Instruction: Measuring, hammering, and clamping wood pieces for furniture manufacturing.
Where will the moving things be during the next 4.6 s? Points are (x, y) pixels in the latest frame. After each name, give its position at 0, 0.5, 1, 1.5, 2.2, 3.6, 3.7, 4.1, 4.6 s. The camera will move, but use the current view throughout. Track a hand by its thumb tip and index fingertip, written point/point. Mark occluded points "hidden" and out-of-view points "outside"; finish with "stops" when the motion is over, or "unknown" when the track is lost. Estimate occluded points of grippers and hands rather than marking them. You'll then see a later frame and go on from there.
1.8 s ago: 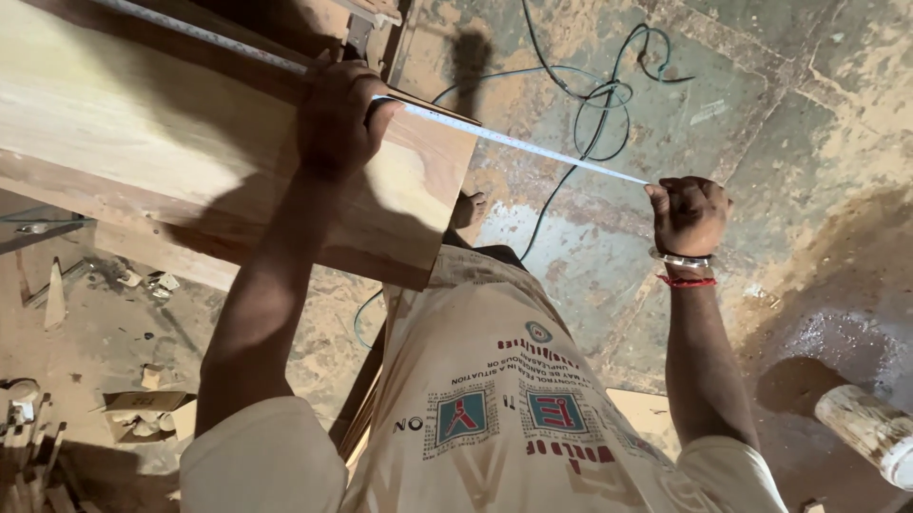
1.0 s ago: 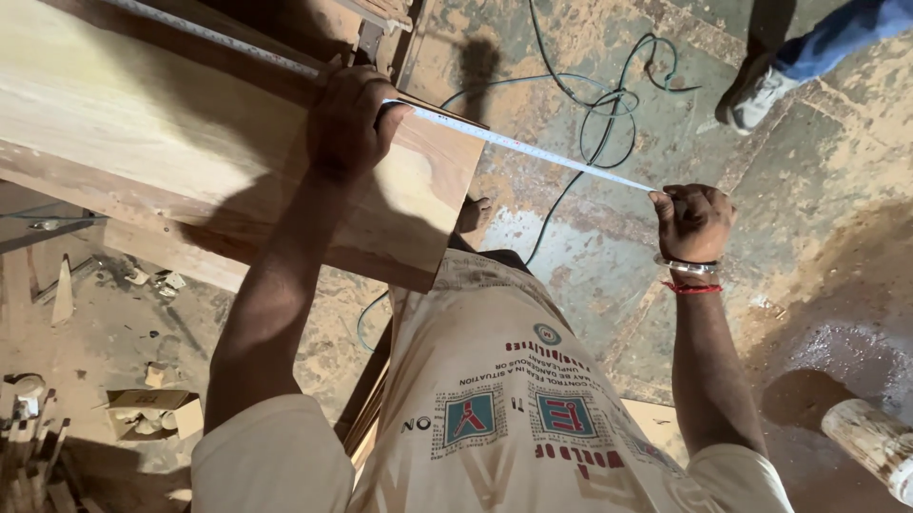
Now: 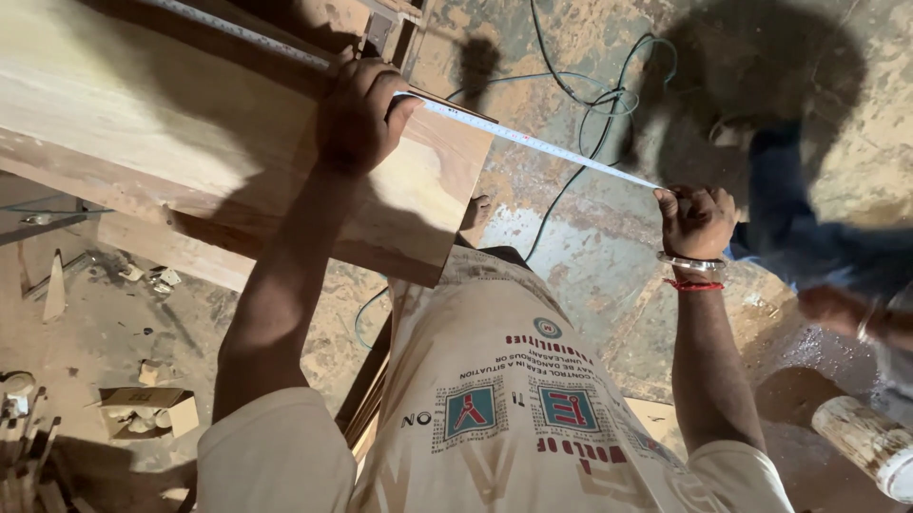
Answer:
tape measure: (692, 208) (689, 207) (621, 205) (624, 161) outside outside outside outside outside
left hand: (417, 101)/(401, 89) (418, 103)/(401, 86) (416, 106)/(397, 78) (364, 77)/(287, 32) (357, 34)/(282, 11) outside outside outside outside
right hand: (654, 191)/(675, 190) (655, 191)/(673, 191) (599, 198)/(606, 203) (598, 167)/(601, 165) outside outside outside outside outside

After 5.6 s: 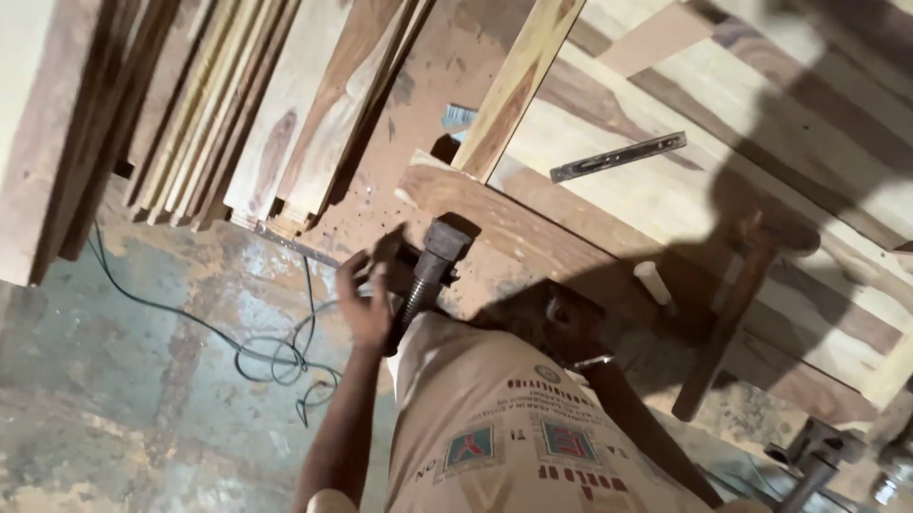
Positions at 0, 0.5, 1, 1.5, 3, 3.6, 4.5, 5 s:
metal screw clamp with crank handle: (431, 268) (435, 289) (437, 296) (417, 266) (437, 278) stops
left hand: (385, 268)/(365, 254) (363, 285)/(375, 294) (327, 282)/(333, 279) (239, 322)/(269, 305) outside outside outside outside
right hand: (544, 317)/(552, 285) (545, 282)/(548, 268) (502, 230)/(509, 197) (498, 219)/(508, 185) (511, 218)/(525, 188) (507, 219)/(523, 182) (513, 224)/(529, 188) (512, 228)/(528, 195)

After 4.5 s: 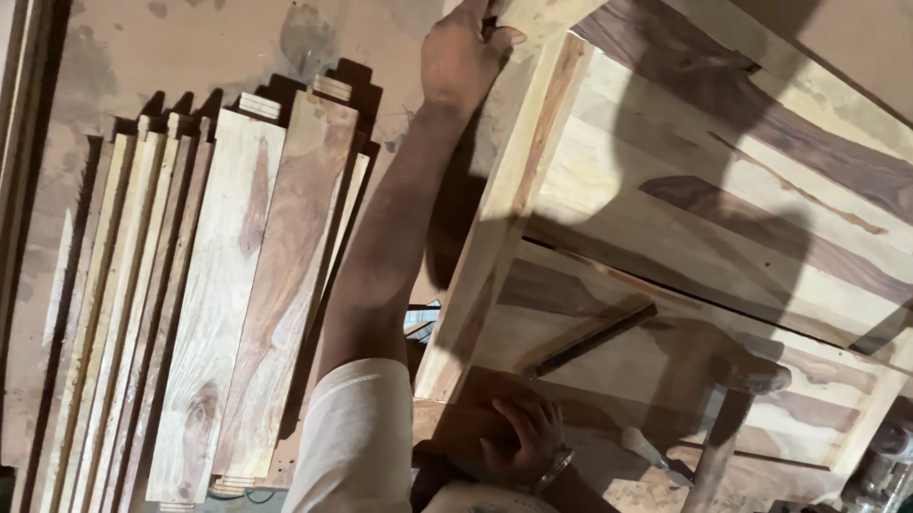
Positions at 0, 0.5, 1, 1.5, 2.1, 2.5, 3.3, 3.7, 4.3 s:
thick pale wooden plank: (531, 20) (507, 100) (406, 226) (230, 445) (360, 407) (335, 340) (496, 379) (462, 417) (444, 416)
left hand: (519, 34)/(489, 11) (505, 60)/(492, 52) unknown
right hand: (487, 436)/(497, 400) (485, 436)/(497, 399) (490, 432)/(503, 400) (431, 377)/(427, 349) (358, 364)/(321, 339) (345, 379)/(290, 364) (439, 383)/(422, 352) (425, 408)/(415, 382) (391, 407)/(377, 377)

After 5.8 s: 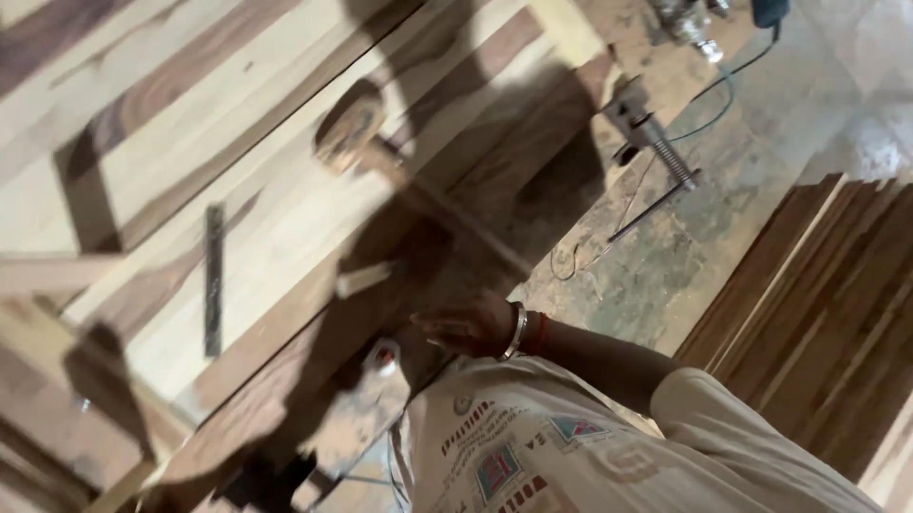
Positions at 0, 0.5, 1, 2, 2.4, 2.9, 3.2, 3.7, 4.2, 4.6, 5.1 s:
wooden-handled mallet: (417, 192) (417, 192) (417, 192) (482, 137) outside (696, 52) (769, 1) outside (789, 14) (711, 68) (694, 84)
right hand: (436, 340)/(417, 319) (596, 74)/(609, 43) (583, 79)/(586, 71) (657, 17)/outside (678, 68)/(649, 75) (693, 113)/(678, 110) (751, 61)/(734, 53) (760, 67)/(747, 56) (768, 75)/(758, 55) (718, 118)/(698, 106) (694, 131)/(683, 125)

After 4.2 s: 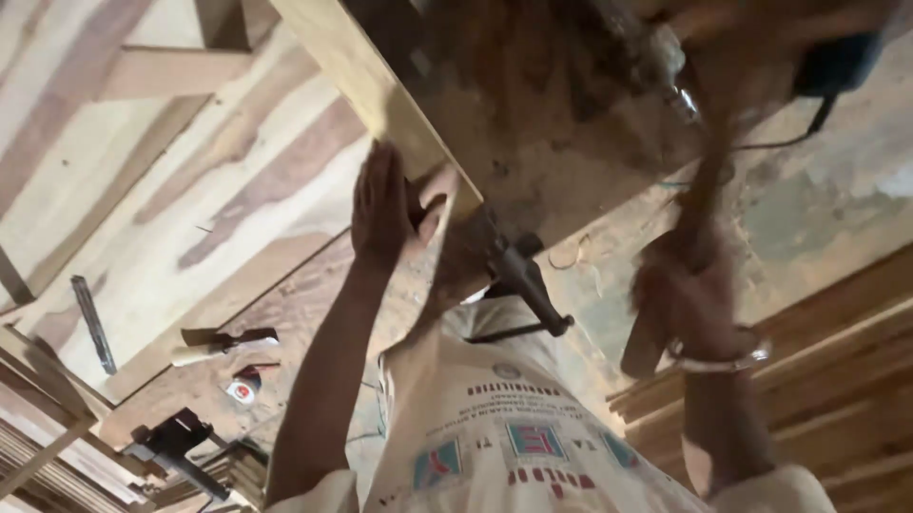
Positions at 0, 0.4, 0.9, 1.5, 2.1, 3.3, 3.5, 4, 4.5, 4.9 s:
wooden-handled mallet: (706, 178) (568, 225) (562, 227) (625, 196) (764, 154) (578, 165) (546, 149) (519, 104) stops
left hand: (439, 203)/(392, 153) (436, 200)/(390, 150) (442, 204)/(393, 152) (443, 204)/(393, 153) (442, 200)/(391, 150) (439, 203)/(387, 156) (427, 202)/(373, 159) (415, 234)/(368, 205) (413, 248)/(380, 217) (392, 305)/(369, 268)
right hand: (654, 253)/(676, 204) (571, 287)/(569, 252) (548, 286)/(558, 259) (610, 264)/(607, 224) (699, 220)/(718, 179) (581, 246)/(577, 200) (560, 219)/(558, 193) (440, 169)/(441, 140) (453, 157)/(479, 150) (462, 156)/(482, 132)

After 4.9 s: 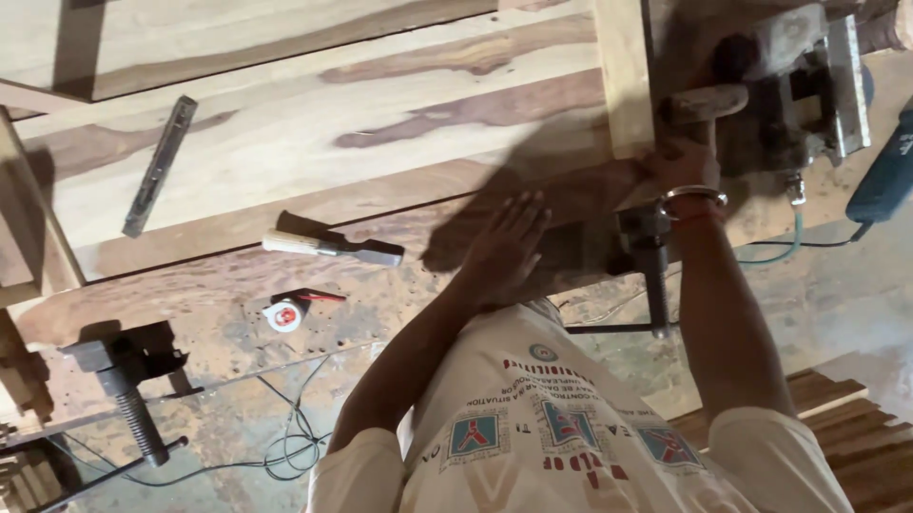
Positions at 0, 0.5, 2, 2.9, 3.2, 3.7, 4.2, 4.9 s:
thick pale wooden plank: (17, 294) (17, 294) (17, 294) (61, 269) (62, 270) (80, 273) (64, 275) (22, 287)
left hand: (538, 258)/(546, 212) (436, 305)/(424, 259) (50, 330)/outside (46, 317)/(13, 301) (39, 322)/outside (47, 318)/outside (47, 315)/(3, 294) (44, 317)/(6, 302)
right hand: (643, 157)/(662, 146) (648, 164)/(670, 168) (160, 302)/(127, 263) (167, 290)/(170, 230) (181, 287)/(177, 229) (192, 284)/(202, 231) (176, 286)/(163, 233) (104, 307)/(88, 250)

